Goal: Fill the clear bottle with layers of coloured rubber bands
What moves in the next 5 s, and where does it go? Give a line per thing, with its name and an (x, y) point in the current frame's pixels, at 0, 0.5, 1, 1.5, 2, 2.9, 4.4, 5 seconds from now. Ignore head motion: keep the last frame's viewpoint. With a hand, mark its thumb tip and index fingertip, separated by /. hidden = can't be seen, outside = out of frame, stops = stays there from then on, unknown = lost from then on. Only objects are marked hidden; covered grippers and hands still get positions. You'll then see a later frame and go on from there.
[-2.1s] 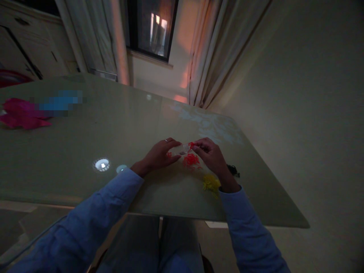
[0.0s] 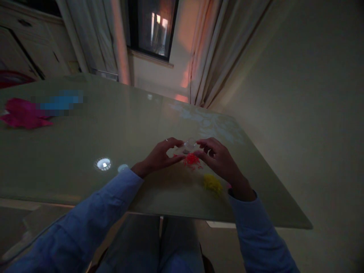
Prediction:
small clear bottle: (183, 150) (191, 155) (217, 157) (229, 157) (228, 158) (226, 159) (223, 161) (223, 161)
left hand: (184, 158)/(183, 146) (191, 165)/(190, 151) (184, 154)/(184, 145) (199, 161)/(203, 161) (200, 161)/(198, 164) (190, 165)/(185, 168) (195, 162)/(195, 153) (196, 160)/(191, 159)
right hand: (193, 151)/(194, 145) (191, 157)/(193, 149) (221, 158)/(221, 150) (230, 153)/(232, 151) (228, 156)/(230, 152) (225, 157)/(227, 153) (222, 157)/(225, 154) (222, 158)/(224, 154)

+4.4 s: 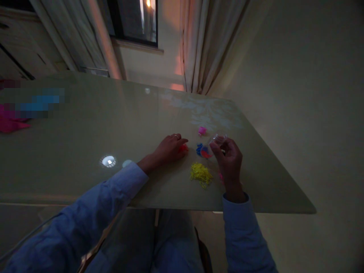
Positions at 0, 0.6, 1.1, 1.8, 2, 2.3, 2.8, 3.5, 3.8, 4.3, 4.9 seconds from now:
small clear bottle: (213, 148) (213, 148) (210, 149) (210, 148) (209, 148) (206, 150) (191, 150) (175, 142) stops
pinch of red rubber bands: hidden hidden hidden hidden (187, 140) (182, 130) (171, 123) (173, 125) (175, 127) stops
left hand: (186, 152)/(186, 142) (186, 150)/(183, 149) (186, 154)/(186, 149) (187, 146)/(188, 147) (190, 140)/(189, 141) (184, 129)/(183, 131) (170, 120)/(173, 122) (174, 125)/(177, 128) (176, 127)/(176, 129) (176, 128)/(176, 130) (173, 126)/(176, 130)
right hand: (211, 144)/(215, 140) (210, 145)/(214, 141) (207, 145)/(211, 143) (207, 145)/(211, 142) (207, 145)/(210, 143) (204, 147)/(208, 144) (186, 148)/(190, 144) (170, 142)/(175, 139) stops

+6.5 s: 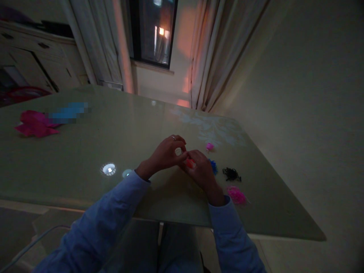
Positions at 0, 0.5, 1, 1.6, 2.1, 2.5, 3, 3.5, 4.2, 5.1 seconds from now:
small clear bottle: (187, 160) (186, 158) (187, 157) (187, 156) (184, 155) (182, 156) (173, 149) stops
left hand: (186, 152)/(185, 154) (183, 139)/(182, 141) (185, 145)/(185, 146) (183, 163)/(187, 148) (183, 170)/(185, 143) (184, 165)/(183, 156) (180, 155)/(176, 146) stops
right hand: (178, 160)/(183, 159) (182, 159)/(187, 154) (183, 157)/(188, 153) (184, 156)/(186, 151) (184, 157)/(184, 151) (184, 159)/(183, 151) (195, 161)/(194, 154) (201, 166)/(197, 159) (195, 162)/(192, 162) (196, 162)/(194, 160)

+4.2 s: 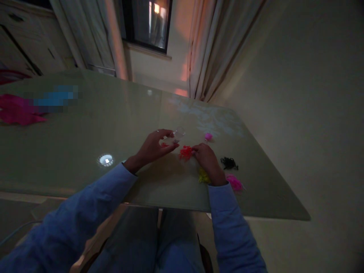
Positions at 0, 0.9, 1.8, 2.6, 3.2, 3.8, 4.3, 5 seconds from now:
small clear bottle: (173, 138) (173, 138) (172, 138) (172, 138) (172, 139) (175, 144) (175, 148) (176, 148)
pinch of red rubber bands: hidden hidden hidden hidden (192, 149) (196, 139) (188, 144) (186, 146)
left hand: (177, 145)/(173, 135) (177, 145)/(173, 136) (177, 145)/(173, 136) (177, 144)/(173, 136) (177, 145)/(173, 136) (177, 148)/(176, 139) (177, 151)/(178, 141) (178, 152)/(178, 142)
right hand: (193, 152)/(191, 151) (194, 152)/(192, 150) (191, 155)/(190, 156) (194, 153)/(193, 155) (194, 151)/(194, 153) (198, 141)/(198, 144) (189, 146)/(188, 148) (188, 146)/(184, 145)

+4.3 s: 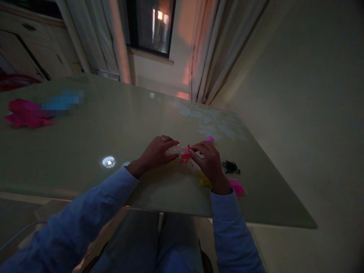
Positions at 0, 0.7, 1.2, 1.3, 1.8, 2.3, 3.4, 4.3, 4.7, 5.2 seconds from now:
small clear bottle: (176, 151) (177, 151) (179, 150) (179, 149) (182, 150) (183, 152) (210, 144) (208, 144) stops
left hand: (178, 154)/(179, 144) (179, 156)/(179, 145) (179, 155)/(179, 145) (179, 155)/(179, 145) (182, 157)/(179, 147) (185, 160)/(181, 148) (181, 161)/(182, 153) (183, 155)/(183, 156) stops
right hand: (189, 149)/(189, 151) (189, 149)/(185, 148) (193, 146)/(190, 146) (192, 147)/(190, 143) (178, 161)/(186, 140) (180, 156)/(187, 147) (208, 140)/(215, 139) (206, 140)/(213, 138) stops

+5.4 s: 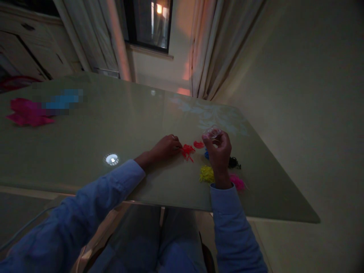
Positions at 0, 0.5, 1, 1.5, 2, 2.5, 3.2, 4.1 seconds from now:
small clear bottle: (207, 139) (207, 139) (201, 141) (196, 145) (194, 146) (194, 146) (194, 146) (193, 141)
pinch of red rubber bands: hidden (183, 144) (180, 132) (184, 133) (187, 137) (187, 138) hidden hidden
left hand: (182, 149)/(182, 151) (182, 144)/(181, 146) (181, 132)/(178, 136) (185, 133)/(182, 136) (186, 140)/(186, 141) (186, 140)/(187, 139) (185, 138)/(186, 137) (189, 156)/(189, 130)
right hand: (205, 135)/(212, 133) (205, 135)/(212, 134) (197, 140)/(204, 134) (190, 146)/(192, 137) (188, 147)/(189, 139) (188, 147)/(189, 139) (187, 147)/(190, 138) (193, 145)/(195, 134)

